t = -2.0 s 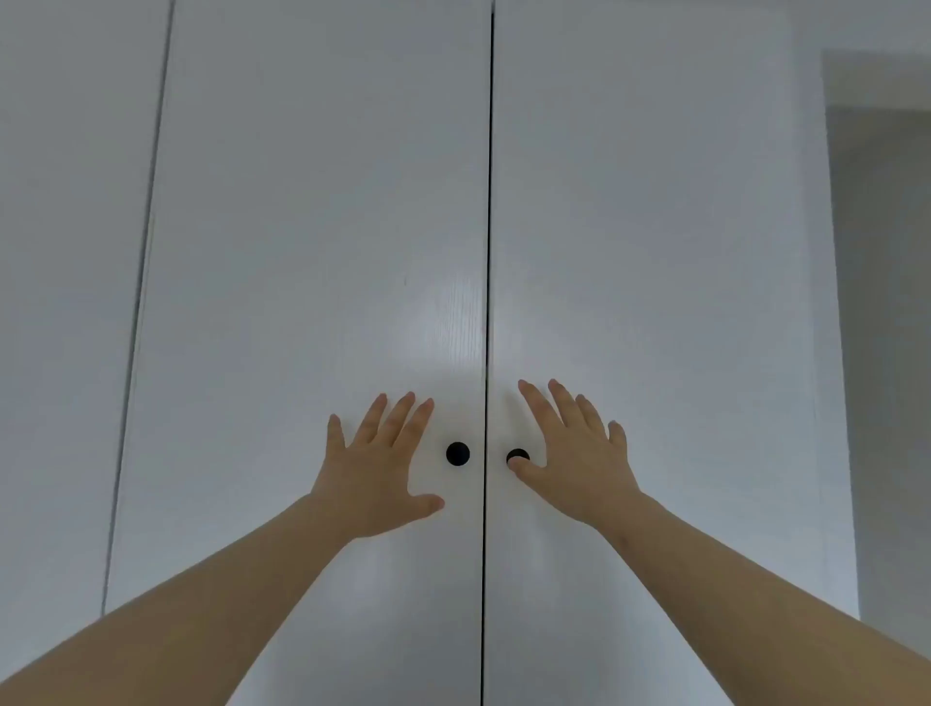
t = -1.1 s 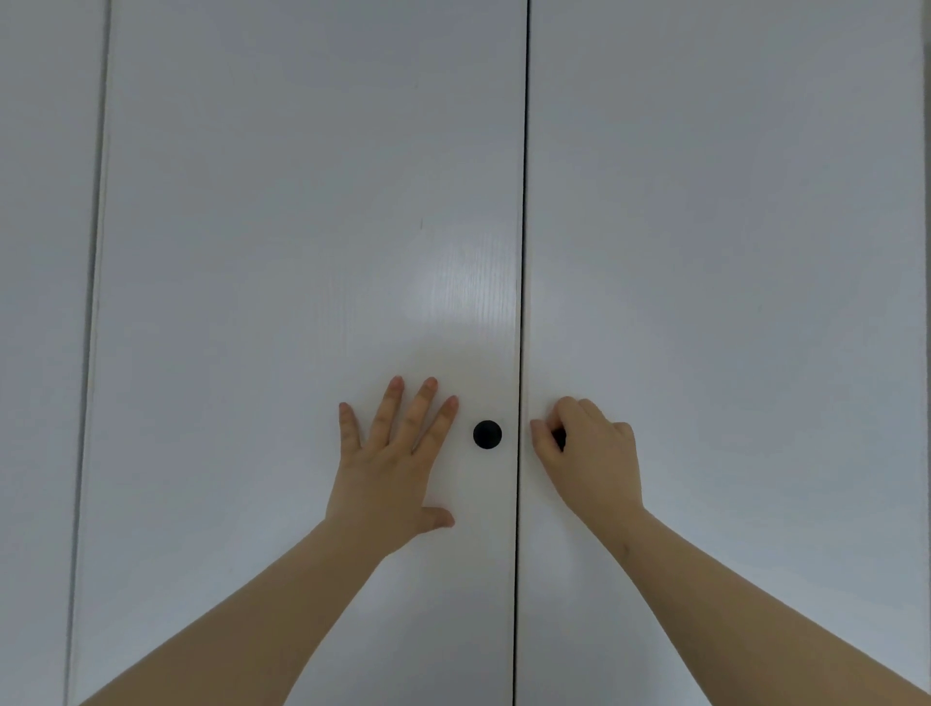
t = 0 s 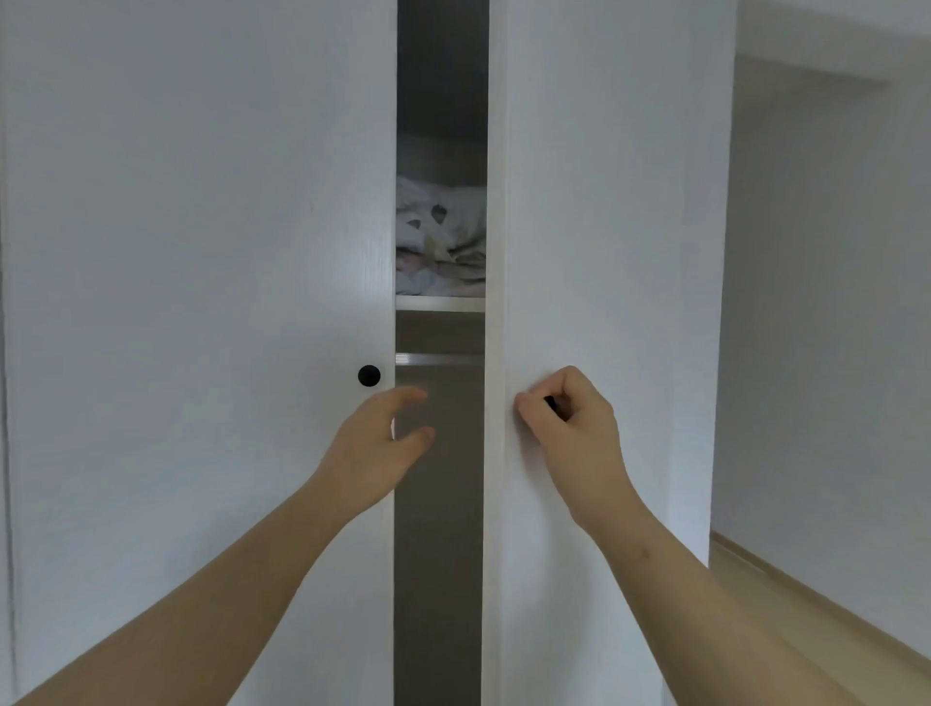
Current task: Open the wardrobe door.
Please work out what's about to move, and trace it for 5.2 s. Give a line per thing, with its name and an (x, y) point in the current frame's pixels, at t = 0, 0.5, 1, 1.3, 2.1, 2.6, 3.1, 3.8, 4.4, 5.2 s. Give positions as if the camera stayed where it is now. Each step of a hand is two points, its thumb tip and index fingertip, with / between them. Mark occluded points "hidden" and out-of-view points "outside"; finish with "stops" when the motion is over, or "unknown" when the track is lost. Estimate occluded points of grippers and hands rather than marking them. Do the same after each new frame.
white wardrobe door with black knob: (608, 357) (747, 377) (846, 386) (854, 379) (613, 141) stops
white wardrobe door with black knob: (201, 357) (201, 357) (201, 357) (201, 357) (201, 357) (201, 357) (212, 340) (166, 335) outside outside
left hand: (428, 423)/(431, 383) (669, 481)/(686, 456) (869, 538)/(898, 526) outside (530, 429)/(548, 429) (369, 383)/(362, 351) (372, 386)/(369, 375) (291, 406)/(295, 397) outside unknown
right hand: (522, 395)/(536, 412) (808, 406)/(825, 449) outside outside (624, 432)/(649, 459) (456, 410)/(467, 429) (454, 418)/(466, 436) (329, 434)/(295, 426) outside outside

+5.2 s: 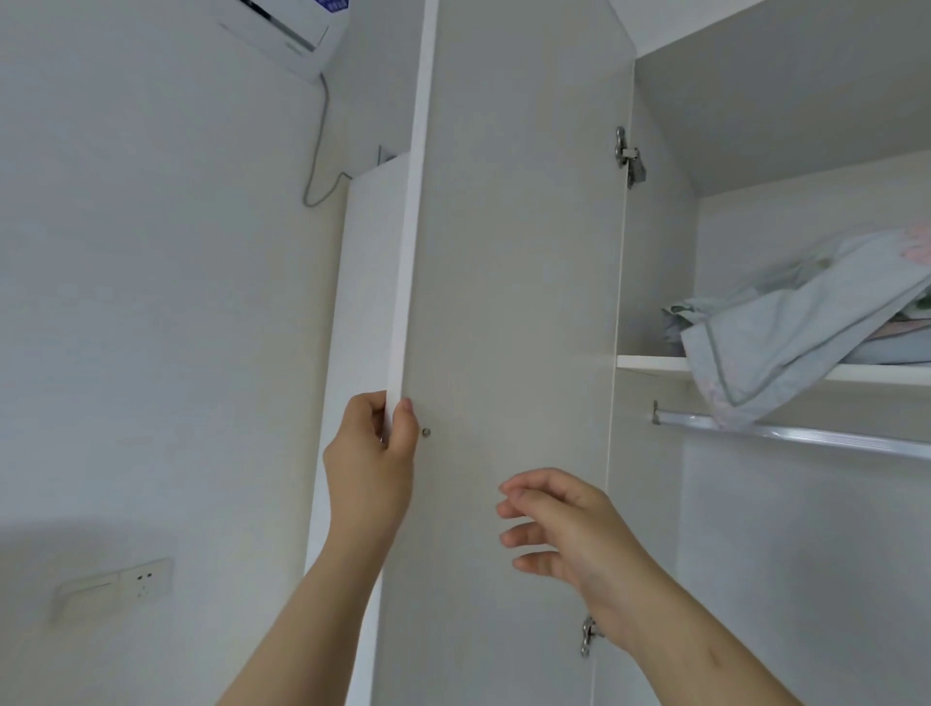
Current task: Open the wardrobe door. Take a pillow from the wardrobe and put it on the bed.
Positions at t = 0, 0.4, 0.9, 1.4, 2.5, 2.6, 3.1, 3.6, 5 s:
white wardrobe door with black knob: (506, 364) (506, 361) (797, 204) stops
pale blue floral pillow: (836, 306) (836, 306) (836, 306) (836, 306) outside outside outside outside outside
left hand: (401, 395)/(403, 407) (425, 404)/(405, 363) (708, 414)/(714, 395) outside outside outside (871, 313)/(859, 323) (890, 319)/(873, 334) outside
right hand: (510, 499)/(493, 493) (521, 479)/(509, 480) (813, 487)/(807, 488) outside outside outside outside outside outside

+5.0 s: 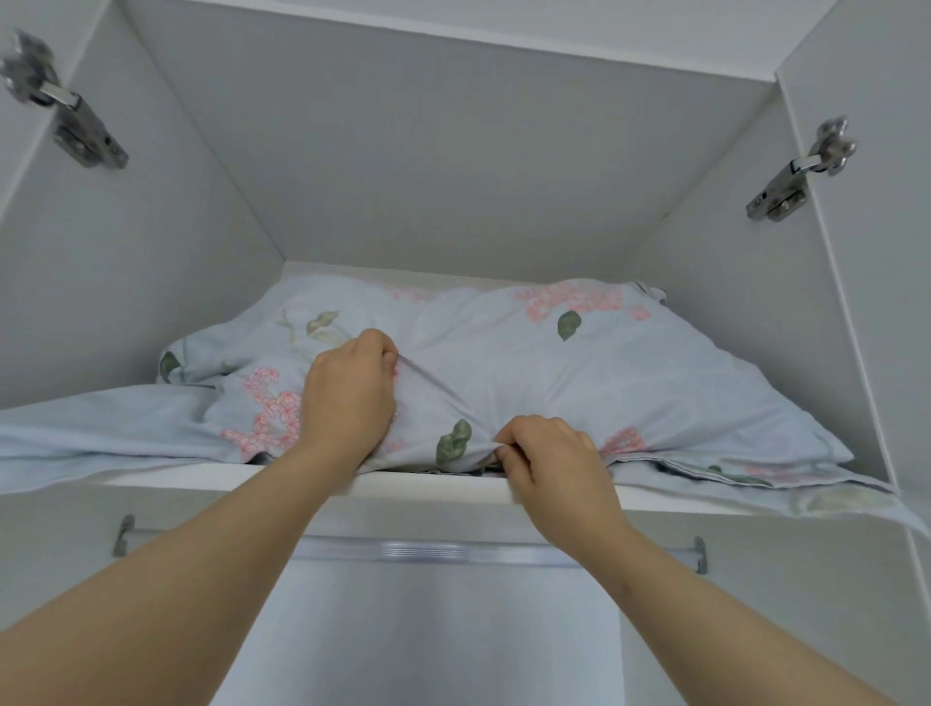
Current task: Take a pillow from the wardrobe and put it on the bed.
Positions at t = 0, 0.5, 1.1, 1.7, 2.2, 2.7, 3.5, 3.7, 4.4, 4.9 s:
pale blue floral pillow: (480, 376) (458, 303) (467, 303) (463, 279) (444, 246) (592, 576) hidden hidden hidden hidden
left hand: (378, 342)/(383, 348) (391, 356)/(390, 369) (393, 333)/(396, 345) (351, 315)/(366, 314) (338, 322)/(361, 305) (431, 386)/(460, 364) unknown
right hand: (500, 437)/(493, 440) (488, 365)/(494, 268) (525, 308)/(522, 315) (529, 383)/(537, 320) (597, 344)/(580, 314) (728, 428)/(702, 387) outside unknown

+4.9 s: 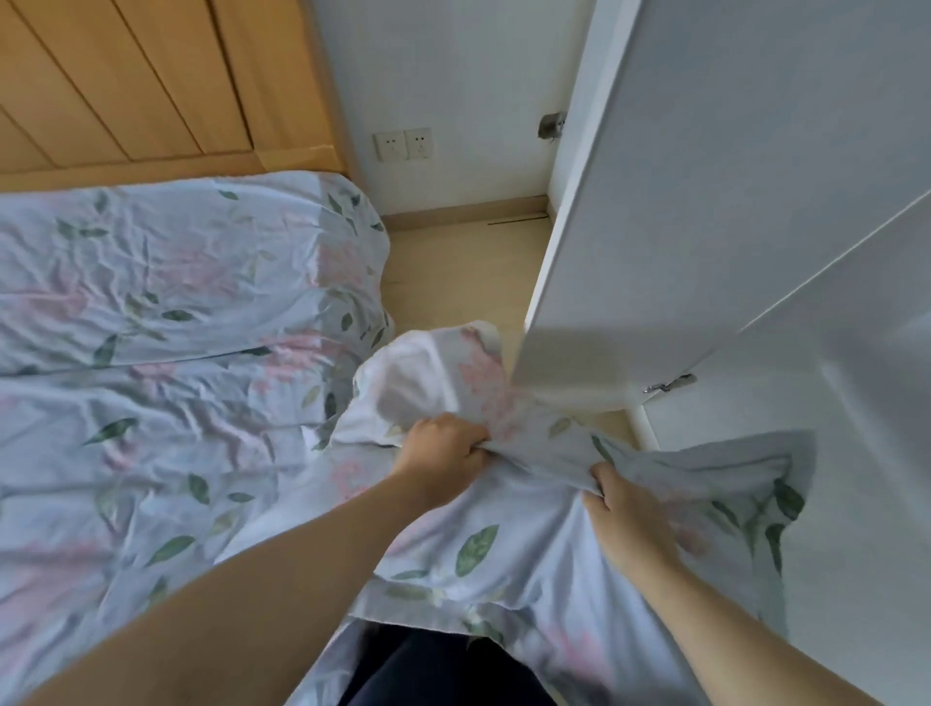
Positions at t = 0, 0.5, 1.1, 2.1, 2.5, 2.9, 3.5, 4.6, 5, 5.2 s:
pale blue floral pillow: (516, 531) (445, 522) (228, 371) (30, 182) (36, 200) (63, 225) (61, 211) (113, 220) (101, 221) (85, 222)
left hand: (479, 439)/(479, 448) (368, 443)/(376, 443) (133, 296)/(149, 303) outside outside (102, 246)/(59, 266) (108, 237)/(125, 281) (220, 304)/(223, 317) (218, 317)/(217, 332) (190, 306)/(189, 309)
right hand: (591, 483)/(593, 493) (497, 441)/(494, 447) (258, 293)/(265, 305) (34, 119)/(22, 112) (39, 178)/(42, 167) (155, 201)/(176, 180) (179, 182)/(184, 183) (262, 236)/(262, 230) (259, 241)/(253, 238) (243, 239)/(239, 239)

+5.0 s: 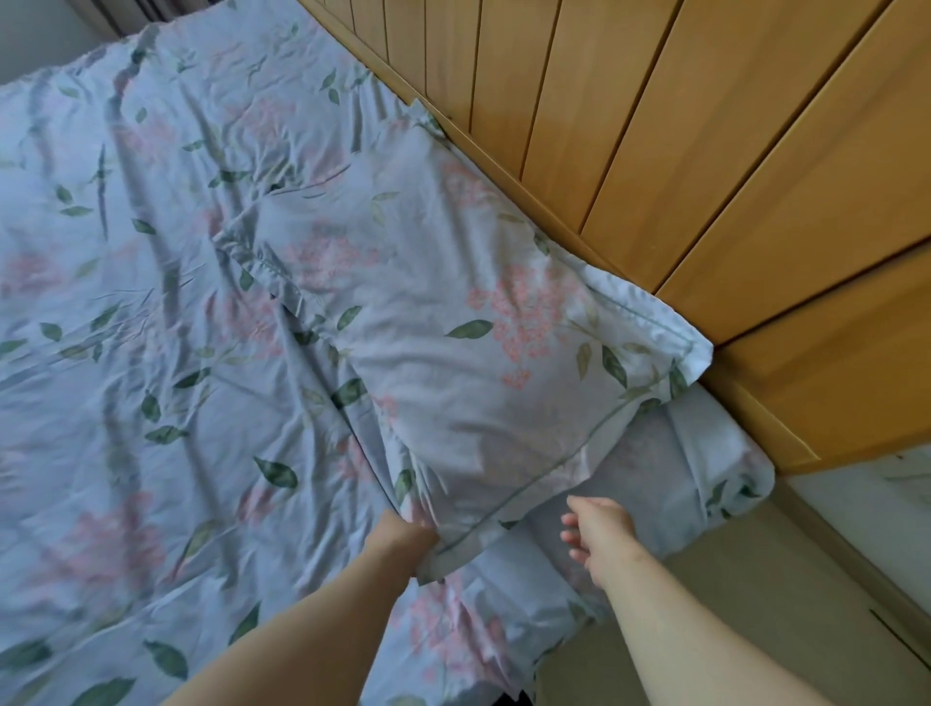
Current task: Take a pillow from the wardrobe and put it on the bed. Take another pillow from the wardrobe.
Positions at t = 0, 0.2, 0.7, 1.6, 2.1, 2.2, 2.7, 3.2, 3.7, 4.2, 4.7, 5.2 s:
pale blue floral pillow: (458, 332) (425, 366) (425, 366) (425, 366) hidden hidden hidden hidden hidden hidden hidden hidden
left hand: (433, 531)/(418, 532) (409, 534)/(401, 543) outside unknown
right hand: (571, 500)/(567, 504) (549, 530)/(542, 536) outside unknown

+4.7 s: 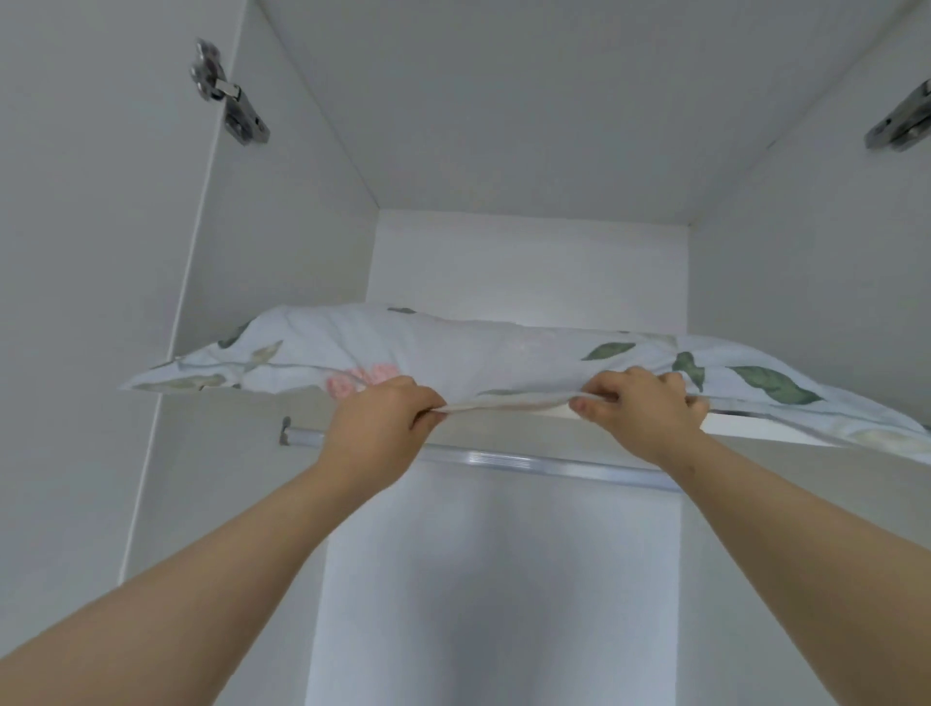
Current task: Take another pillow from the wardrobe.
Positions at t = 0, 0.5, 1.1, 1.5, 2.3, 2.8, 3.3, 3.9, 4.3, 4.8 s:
pale blue floral pillow: (502, 364) hidden hidden (573, 352) (458, 370) (464, 381) (513, 410) (409, 459) hidden outside
left hand: (445, 389)/(450, 384) (414, 399)/(426, 401) (490, 305)/(486, 305) (503, 287)/(492, 269) (474, 283)/(469, 288) (512, 365)/(496, 306) (451, 336)/(404, 281) (334, 300)/(296, 314) (377, 338)/(343, 344) outside
right hand: (573, 392)/(581, 392) (598, 402)/(615, 419) (552, 353)/(556, 332) (561, 283)/(560, 272) (573, 293)/(580, 303) (591, 328)/(608, 337) (506, 328)/(521, 262) (452, 327)/(476, 287) (413, 375)/(472, 300) outside/(482, 657)

